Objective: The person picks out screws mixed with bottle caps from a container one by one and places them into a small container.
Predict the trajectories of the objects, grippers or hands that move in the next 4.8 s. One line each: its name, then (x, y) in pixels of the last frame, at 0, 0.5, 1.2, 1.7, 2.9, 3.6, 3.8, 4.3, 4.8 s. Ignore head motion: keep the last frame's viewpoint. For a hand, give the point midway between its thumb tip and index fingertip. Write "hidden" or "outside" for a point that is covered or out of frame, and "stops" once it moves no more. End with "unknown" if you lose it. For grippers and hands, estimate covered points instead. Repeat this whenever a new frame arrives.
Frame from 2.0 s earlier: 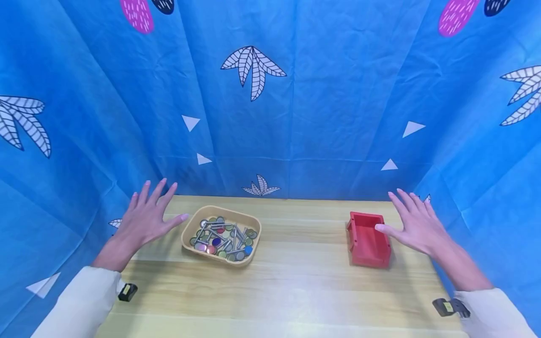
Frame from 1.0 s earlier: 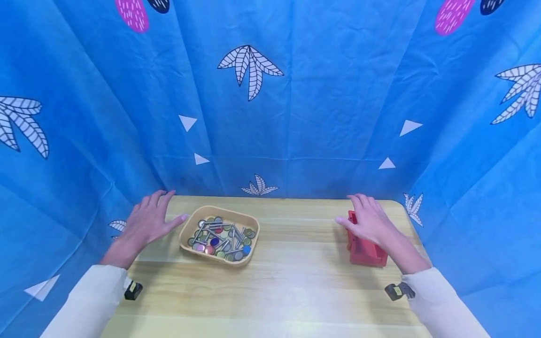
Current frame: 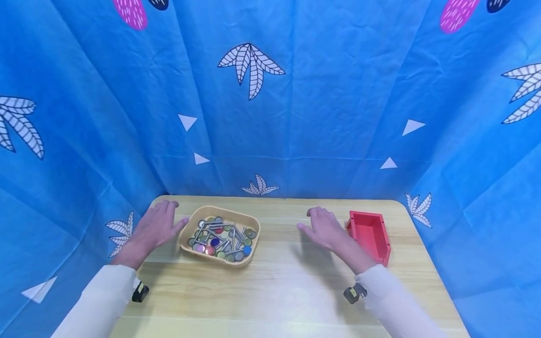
beige tray of screws and bottle caps: (220, 237) (220, 237) (220, 237) (220, 237) (222, 236) (227, 238) (230, 238) (240, 239) (251, 240)
left hand: (177, 212) (179, 219) (180, 225) (181, 227) (182, 228) (186, 233) (189, 235) (198, 238) (208, 241)
right hand: (300, 220) (286, 228) (269, 238) (258, 244) (254, 246) (260, 248) (263, 248) (275, 248) (284, 245)

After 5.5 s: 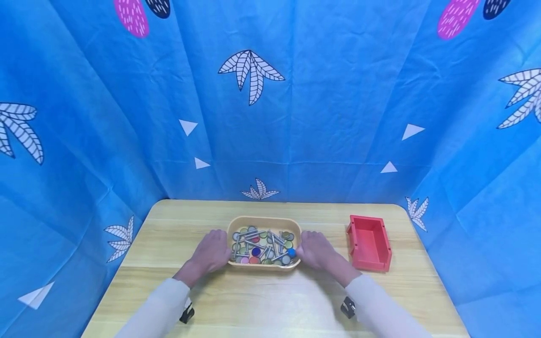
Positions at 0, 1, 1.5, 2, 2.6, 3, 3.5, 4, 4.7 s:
beige tray of screws and bottle caps: (264, 243) (275, 244) stops
left hand: (221, 249) (233, 250) stops
right hand: (298, 247) (309, 246) (312, 246) (312, 246) (312, 246) (314, 244) (308, 237) (295, 244) (286, 257)

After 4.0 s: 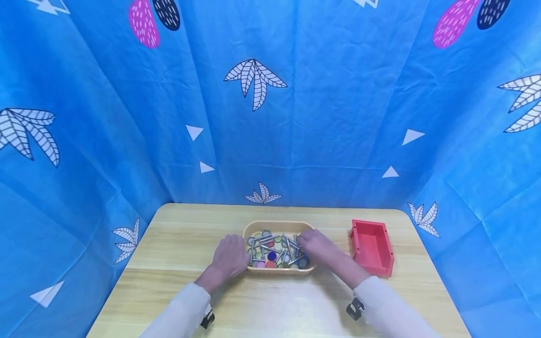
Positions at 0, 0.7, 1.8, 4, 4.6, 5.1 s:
long silver screw: hidden hidden hidden hidden (301, 238) (302, 255)
right hand: (298, 247) (289, 260) (288, 263) unknown

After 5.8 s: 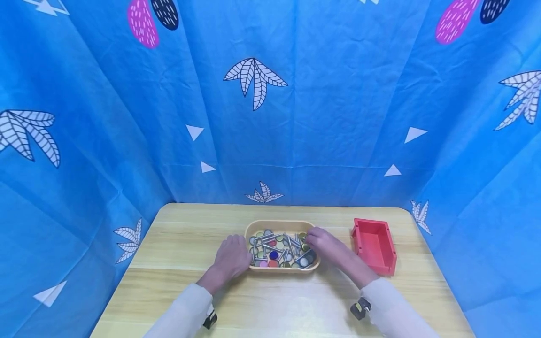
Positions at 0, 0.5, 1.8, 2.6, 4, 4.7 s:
long silver screw: (303, 254) (303, 254) hidden (298, 244) (321, 234) (338, 229)
right hand: (303, 247) (301, 253) (300, 259) (302, 244) (324, 237) (340, 235)

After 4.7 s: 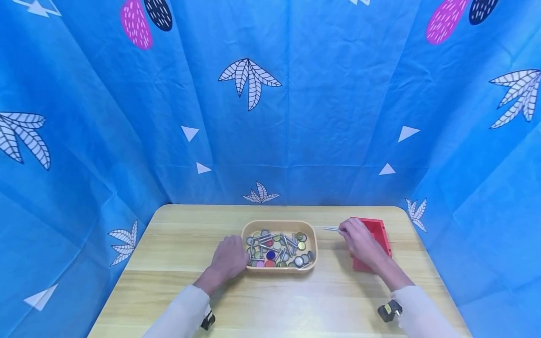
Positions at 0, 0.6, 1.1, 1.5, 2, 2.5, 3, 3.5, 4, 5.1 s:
long silver screw: (333, 228) (343, 228) (352, 227) (358, 227) (363, 228) (363, 230) (364, 233) (362, 236) hidden hidden
right hand: (336, 234) (346, 231) (354, 230) (363, 230) (369, 231) (368, 232) (367, 237) (365, 240) (366, 243) (357, 227)

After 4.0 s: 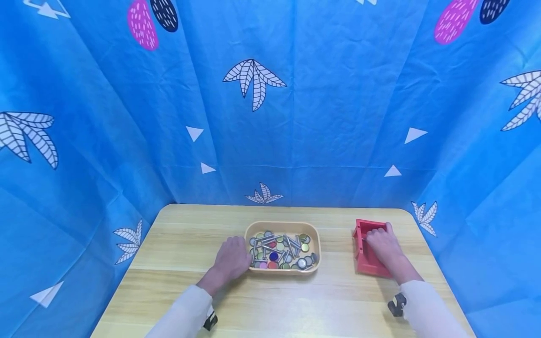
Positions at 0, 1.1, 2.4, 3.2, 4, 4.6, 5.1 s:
right hand: (370, 246) (361, 230) (302, 240) (290, 251) (290, 254) (286, 248) (287, 241)

